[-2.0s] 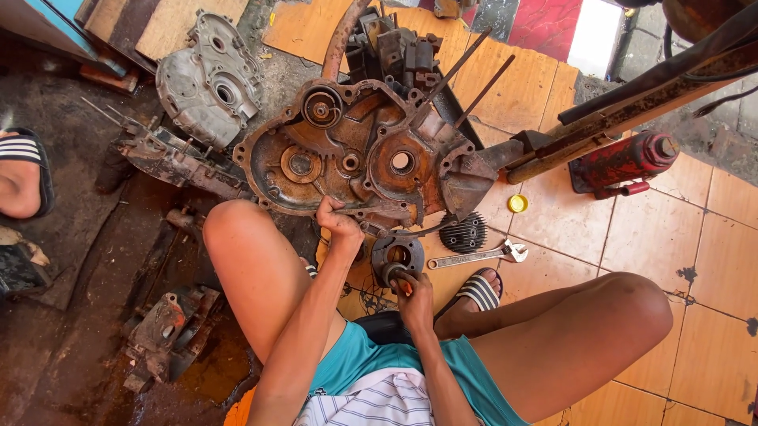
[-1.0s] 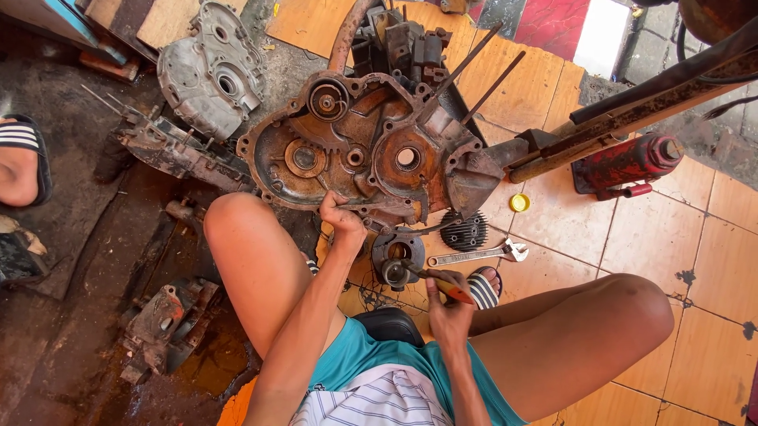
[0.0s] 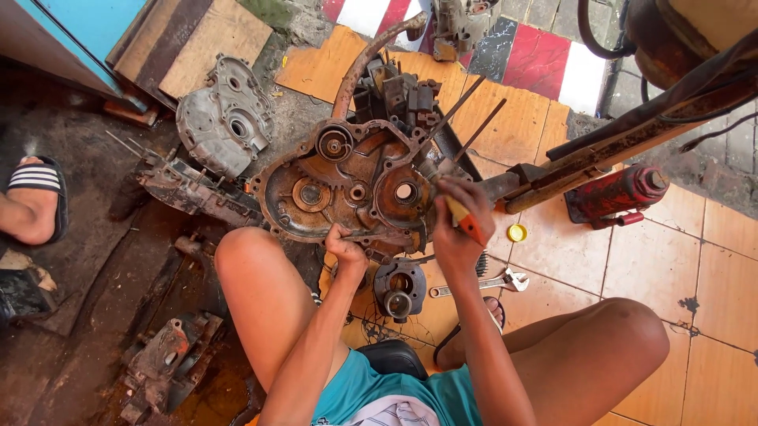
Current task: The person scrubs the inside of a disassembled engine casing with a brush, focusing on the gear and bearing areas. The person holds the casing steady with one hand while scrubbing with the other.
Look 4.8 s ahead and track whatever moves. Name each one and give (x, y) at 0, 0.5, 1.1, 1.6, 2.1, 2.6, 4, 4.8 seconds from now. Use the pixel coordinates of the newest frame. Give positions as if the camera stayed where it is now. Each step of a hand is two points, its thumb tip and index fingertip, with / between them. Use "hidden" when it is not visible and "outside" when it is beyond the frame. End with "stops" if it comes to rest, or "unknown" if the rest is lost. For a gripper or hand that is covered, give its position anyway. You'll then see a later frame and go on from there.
paintbrush with orange-tipped wooden handle: (457, 211) (452, 206) (471, 185) (479, 169) (469, 173) (459, 183) (459, 297) (493, 247)
right hand: (437, 192)/(438, 185) (437, 193)/(437, 188) (458, 179)/(456, 178) (460, 168)/(461, 169) (449, 175)/(451, 177) (444, 187)/(445, 188) (445, 274)/(441, 276) (480, 230)/(476, 233)

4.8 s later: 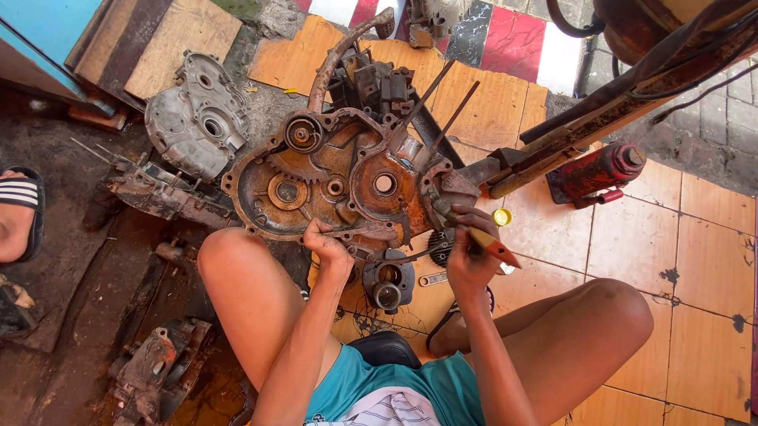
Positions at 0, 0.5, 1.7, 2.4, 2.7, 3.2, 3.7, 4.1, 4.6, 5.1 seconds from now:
paintbrush with orange-tipped wooden handle: (477, 235) (450, 296) (398, 313) (360, 299) (391, 296) (392, 291) (404, 207) stops
left hand: (317, 224)/(311, 236) (323, 226)/(324, 235) (324, 227)/(326, 235) (330, 225)/(330, 233) stops
right hand: (464, 219)/(460, 222) (443, 285)/(443, 284) (388, 300)/(389, 292) (356, 281)/(350, 278) (377, 283)/(373, 282) (376, 277)/(374, 275) (387, 196)/(384, 197) (375, 202)/(372, 204) (384, 200)/(384, 201) (375, 199)/(376, 200)

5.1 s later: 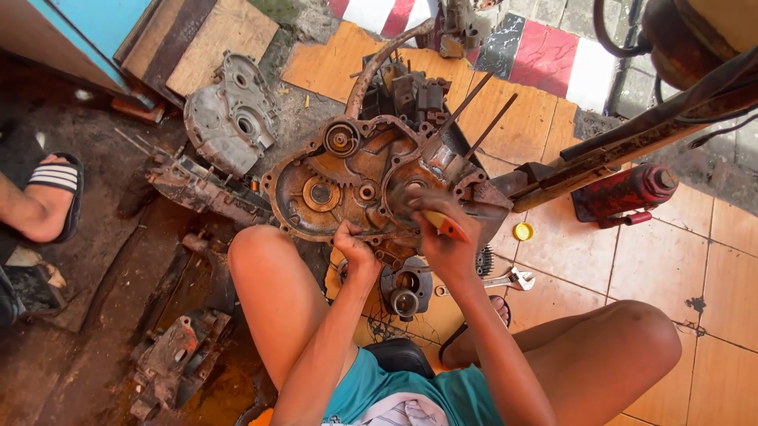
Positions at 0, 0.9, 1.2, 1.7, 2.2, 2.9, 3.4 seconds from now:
paintbrush with orange-tipped wooden handle: (434, 217) (456, 208) (456, 211) (460, 218) (475, 179) (473, 179) (487, 161)
right hand: (408, 207)/(409, 208) (435, 207)/(438, 206) (434, 207)/(439, 214) (435, 216)/(438, 219) (454, 176)/(458, 180) (448, 168)/(450, 164) (461, 157)/(464, 157)

